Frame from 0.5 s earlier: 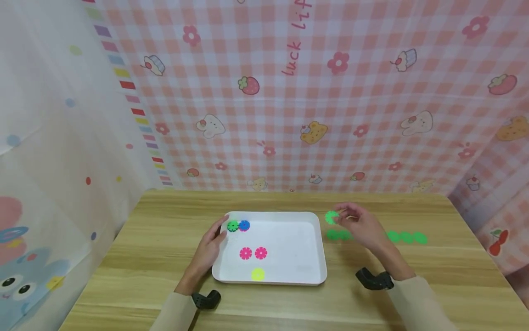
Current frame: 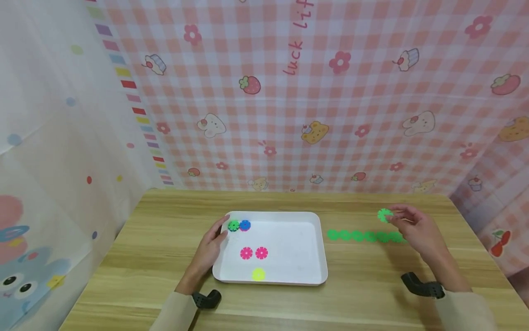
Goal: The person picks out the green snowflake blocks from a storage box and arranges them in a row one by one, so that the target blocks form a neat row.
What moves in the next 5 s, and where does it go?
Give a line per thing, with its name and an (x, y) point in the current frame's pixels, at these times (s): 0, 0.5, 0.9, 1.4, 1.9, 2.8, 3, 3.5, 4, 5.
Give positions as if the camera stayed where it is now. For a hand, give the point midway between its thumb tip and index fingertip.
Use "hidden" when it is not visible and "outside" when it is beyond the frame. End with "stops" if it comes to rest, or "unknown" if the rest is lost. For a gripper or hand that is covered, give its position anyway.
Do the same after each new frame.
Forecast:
green snowflake block: (384, 215) (429, 226) (437, 234) (434, 237) stops
right hand: (381, 210) (420, 221) (429, 228) (427, 231) (429, 233) (399, 215) (370, 209) (310, 208) (263, 215) (236, 225)

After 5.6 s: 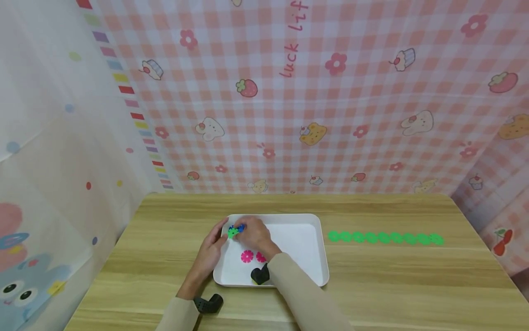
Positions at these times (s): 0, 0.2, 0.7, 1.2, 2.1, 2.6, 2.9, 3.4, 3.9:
green snowflake block: (233, 233) (233, 233) (233, 236) (234, 235) (265, 227) (304, 216) (346, 212) (410, 215) hidden
right hand: (234, 230) (234, 231) (236, 232) (239, 232) (264, 222) (302, 211) (342, 206) (403, 210) unknown

